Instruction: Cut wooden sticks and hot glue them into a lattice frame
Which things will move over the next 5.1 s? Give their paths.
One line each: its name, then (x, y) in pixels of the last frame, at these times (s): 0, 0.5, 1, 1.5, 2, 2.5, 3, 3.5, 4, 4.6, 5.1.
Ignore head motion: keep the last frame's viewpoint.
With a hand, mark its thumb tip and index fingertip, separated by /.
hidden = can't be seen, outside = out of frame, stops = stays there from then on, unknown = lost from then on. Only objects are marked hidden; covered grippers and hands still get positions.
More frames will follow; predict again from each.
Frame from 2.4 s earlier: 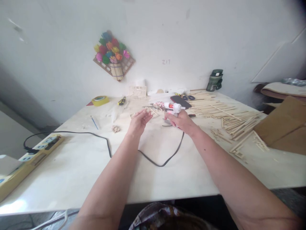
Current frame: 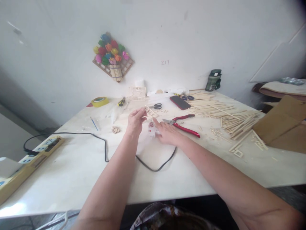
white hot glue gun: (154, 131) (160, 132) stops
small wooden stick lattice piece: (148, 114) (159, 115) (162, 114) (162, 115) stops
left hand: (145, 109)/(146, 109) (156, 113)/(156, 114) (159, 114)/(158, 112) (160, 116)/(160, 113) (160, 116)/(159, 116) (159, 118)/(159, 118) (159, 119)/(160, 118) (163, 120)/(160, 117) (159, 120)/(159, 119) stops
right hand: (157, 135)/(153, 118) (163, 113)/(167, 109) (164, 114)/(168, 109) (164, 115)/(167, 109) (163, 116)/(166, 109) (163, 117)/(166, 110) stops

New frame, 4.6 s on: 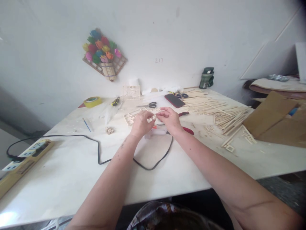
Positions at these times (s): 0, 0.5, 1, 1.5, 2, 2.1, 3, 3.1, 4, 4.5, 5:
small wooden stick lattice piece: (155, 116) (155, 116) (155, 114) (155, 117) (155, 117) (154, 117) (152, 119) (152, 119) (148, 119) (150, 117) (150, 116)
left hand: (153, 119)/(154, 118) (154, 119)/(153, 117) (157, 119)/(153, 113) (155, 119)/(153, 118) (156, 120)/(154, 119) (156, 120)/(154, 119) (153, 120)/(151, 121) (154, 120)/(152, 120) (143, 114)/(148, 120) (148, 116)/(150, 119) (149, 117)/(151, 118)
right hand: (157, 116)/(160, 110) (156, 117)/(159, 110) (157, 116)/(159, 109) (158, 115)/(160, 109) (156, 117)/(159, 110) (156, 118)/(159, 111) (160, 114)/(161, 111) (160, 114)/(161, 111) (154, 118)/(156, 105) (151, 119)/(152, 106) (151, 118)/(151, 107)

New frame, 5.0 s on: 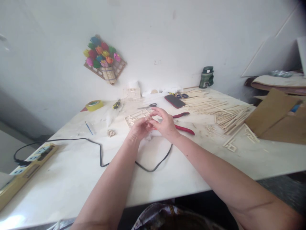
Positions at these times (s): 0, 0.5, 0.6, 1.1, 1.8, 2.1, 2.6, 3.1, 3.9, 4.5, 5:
left hand: (148, 119)/(150, 119) (149, 118)/(151, 119) (149, 118)/(151, 119) (150, 117)/(151, 121) (152, 124)/(152, 125) (154, 124)/(154, 122) (151, 118)/(152, 119) stops
right hand: (151, 120)/(150, 109) (152, 119)/(149, 107) (152, 119)/(149, 108) (154, 119)/(149, 108) (154, 122)/(156, 114) (154, 122)/(156, 114) (156, 119)/(158, 112) (154, 120)/(156, 113) (155, 123)/(151, 111) (154, 122)/(151, 112) (155, 121)/(151, 109)

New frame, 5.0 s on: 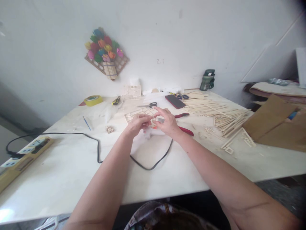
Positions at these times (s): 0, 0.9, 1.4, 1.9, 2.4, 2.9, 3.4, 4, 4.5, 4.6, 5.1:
left hand: (152, 118)/(151, 121) (154, 119)/(154, 117) (154, 119)/(151, 120) (155, 121)/(152, 123) (156, 121)/(152, 123) (156, 121)/(154, 123) (157, 119)/(157, 122) (156, 122)/(155, 125) (156, 121)/(156, 125) (156, 121)/(155, 126) (151, 118)/(150, 121)
right hand: (155, 120)/(152, 107) (155, 119)/(153, 104) (156, 120)/(155, 102) (155, 121)/(156, 102) (157, 122)/(156, 103) (158, 122)/(156, 103) (159, 120)/(157, 104) (158, 122)/(154, 106) (157, 122)/(153, 106) (157, 122)/(152, 107) (165, 113)/(170, 99)

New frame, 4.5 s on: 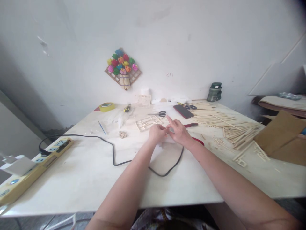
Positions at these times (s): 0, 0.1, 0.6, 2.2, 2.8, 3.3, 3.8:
small wooden stick lattice piece: (167, 130) (167, 130) (161, 127) (138, 118) (147, 116) (149, 120) (149, 121)
left hand: (167, 129)/(167, 133) (167, 129)/(166, 133) (163, 126)/(162, 129) (138, 116)/(138, 119) (148, 114)/(146, 116) (149, 119)/(147, 120) (149, 121)/(147, 121)
right hand: (169, 130)/(167, 115) (169, 130)/(166, 116) (176, 121)/(181, 110) (179, 121)/(181, 116) (166, 118)/(167, 111) (166, 118)/(165, 112) (164, 119)/(162, 114)

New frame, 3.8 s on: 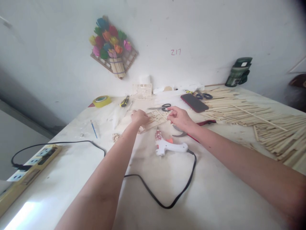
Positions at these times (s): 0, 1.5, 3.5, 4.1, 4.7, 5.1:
left hand: (149, 119)/(147, 118) (146, 108)/(145, 109) unknown
right hand: (169, 117)/(166, 110) (174, 116)/(171, 110) (151, 120)/(143, 109) (152, 113)/(147, 105) (158, 104)/(156, 107) (170, 113)/(165, 114)

